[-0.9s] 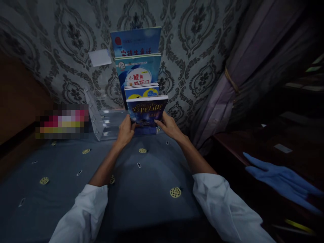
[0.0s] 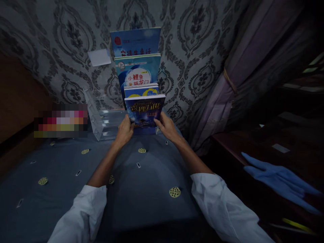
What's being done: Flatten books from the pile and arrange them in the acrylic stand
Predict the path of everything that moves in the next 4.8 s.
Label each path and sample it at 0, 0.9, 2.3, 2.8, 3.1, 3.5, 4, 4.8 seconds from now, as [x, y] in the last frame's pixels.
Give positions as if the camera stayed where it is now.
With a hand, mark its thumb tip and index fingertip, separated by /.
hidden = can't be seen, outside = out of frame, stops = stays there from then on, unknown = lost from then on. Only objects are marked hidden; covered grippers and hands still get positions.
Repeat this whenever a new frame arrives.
dark blue book with gold title: [145, 113] [145, 115] [144, 115] [145, 116] [145, 116] [144, 117] [143, 120] [143, 120]
left hand: [132, 124]/[133, 120] [133, 124]/[134, 120] [133, 123]/[132, 122] [132, 124]/[132, 121] [133, 124]/[132, 121] [133, 125]/[132, 120] [132, 125]/[130, 120] [132, 126]/[128, 112]

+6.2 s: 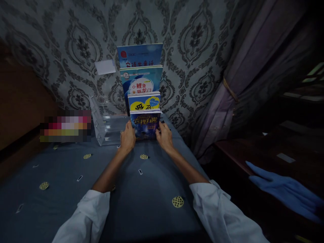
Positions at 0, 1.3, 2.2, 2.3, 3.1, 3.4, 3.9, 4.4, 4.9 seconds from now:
pink picture book: [66, 122] [66, 122] [63, 124] [64, 125] [67, 123] [66, 123] [57, 131] [68, 164] [95, 188]
left hand: [133, 128]/[133, 121] [128, 136]/[128, 125] [74, 129]/[76, 126] [76, 127]/[75, 124] [81, 126]/[83, 125] [80, 126]/[80, 125] [62, 142]/[71, 134] [70, 181]/[82, 168] [92, 213]/[107, 199]
right hand: [157, 129]/[155, 122] [158, 136]/[157, 129] [105, 177]/[99, 178] [106, 176]/[100, 178] [107, 175]/[101, 177] [107, 174]/[101, 177] [107, 175]/[101, 177] [106, 174]/[100, 176] [100, 186]/[92, 183]

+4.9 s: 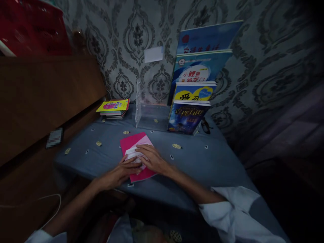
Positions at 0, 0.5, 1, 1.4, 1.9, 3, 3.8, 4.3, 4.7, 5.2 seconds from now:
left hand: [131, 174]/[143, 168] [121, 163]/[131, 166] [139, 136]/[144, 134] [137, 136]/[141, 135] [136, 136]/[140, 135] [152, 138]/[156, 139] [130, 136]/[136, 136] [152, 145]/[159, 145] [150, 164]/[159, 166] [145, 181]/[156, 180]
right hand: [140, 156]/[135, 152] [136, 148]/[134, 140] [155, 145]/[152, 139] [154, 145]/[151, 139] [155, 143]/[154, 144] [156, 144]/[153, 140] [156, 143]/[152, 139] [158, 141]/[155, 135] [156, 144]/[154, 136] [156, 144]/[153, 139]

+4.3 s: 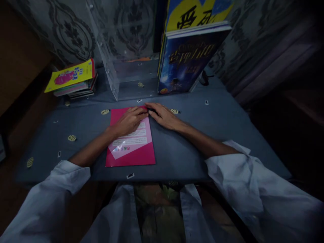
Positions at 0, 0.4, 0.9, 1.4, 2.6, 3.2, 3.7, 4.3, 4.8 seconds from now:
pink picture book: [130, 134] [130, 134] [130, 136] [132, 124] stops
left hand: [142, 119]/[151, 117] [146, 146]/[158, 143] [145, 168]/[157, 162] [148, 148]/[159, 145] [117, 109]/[121, 104] stops
right hand: [149, 112]/[142, 105] [146, 116]/[142, 107] [147, 117]/[141, 111] [147, 116]/[142, 113] [125, 122]/[120, 117] [119, 152]/[111, 150] [137, 128]/[131, 121] [152, 127]/[145, 120] [153, 150]/[145, 141]

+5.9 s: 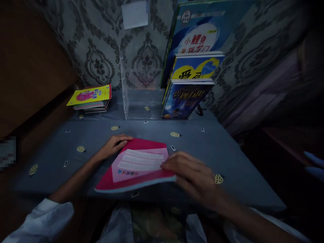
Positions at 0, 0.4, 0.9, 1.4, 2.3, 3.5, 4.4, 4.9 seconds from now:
pink picture book: [139, 164] [153, 124] [150, 142] [149, 145] stops
left hand: [128, 141]/[135, 141] [132, 139]/[136, 140] [134, 150]/[129, 147] [130, 132]/[133, 131] [146, 129]/[150, 126] [159, 129]/[164, 129] [164, 155]/[173, 156] [165, 173]/[174, 173]
right hand: [168, 173]/[156, 169] [173, 123]/[170, 124] [162, 132]/[163, 133] [163, 135]/[159, 130] [162, 136]/[157, 131] [169, 130]/[166, 119] [168, 130]/[162, 124] [167, 131]/[161, 125]

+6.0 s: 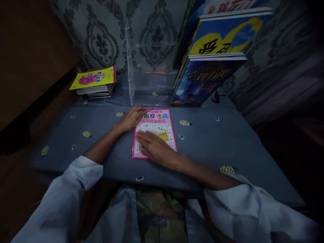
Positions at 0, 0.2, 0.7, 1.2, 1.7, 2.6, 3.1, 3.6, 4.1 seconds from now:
left hand: [144, 115]/[149, 112] [144, 115]/[149, 113] [144, 116]/[149, 113] [144, 116]/[149, 113] [144, 116]/[149, 113] [157, 128]/[159, 115] [151, 125]/[152, 115] [146, 111]/[143, 108] [144, 107]/[144, 104]
right hand: [140, 146]/[133, 138] [134, 161]/[127, 150] [157, 170]/[148, 152] [166, 159]/[157, 144] [158, 124]/[155, 115] [160, 119]/[158, 112] [160, 129]/[158, 118] [160, 130]/[157, 119] [165, 122]/[170, 110]

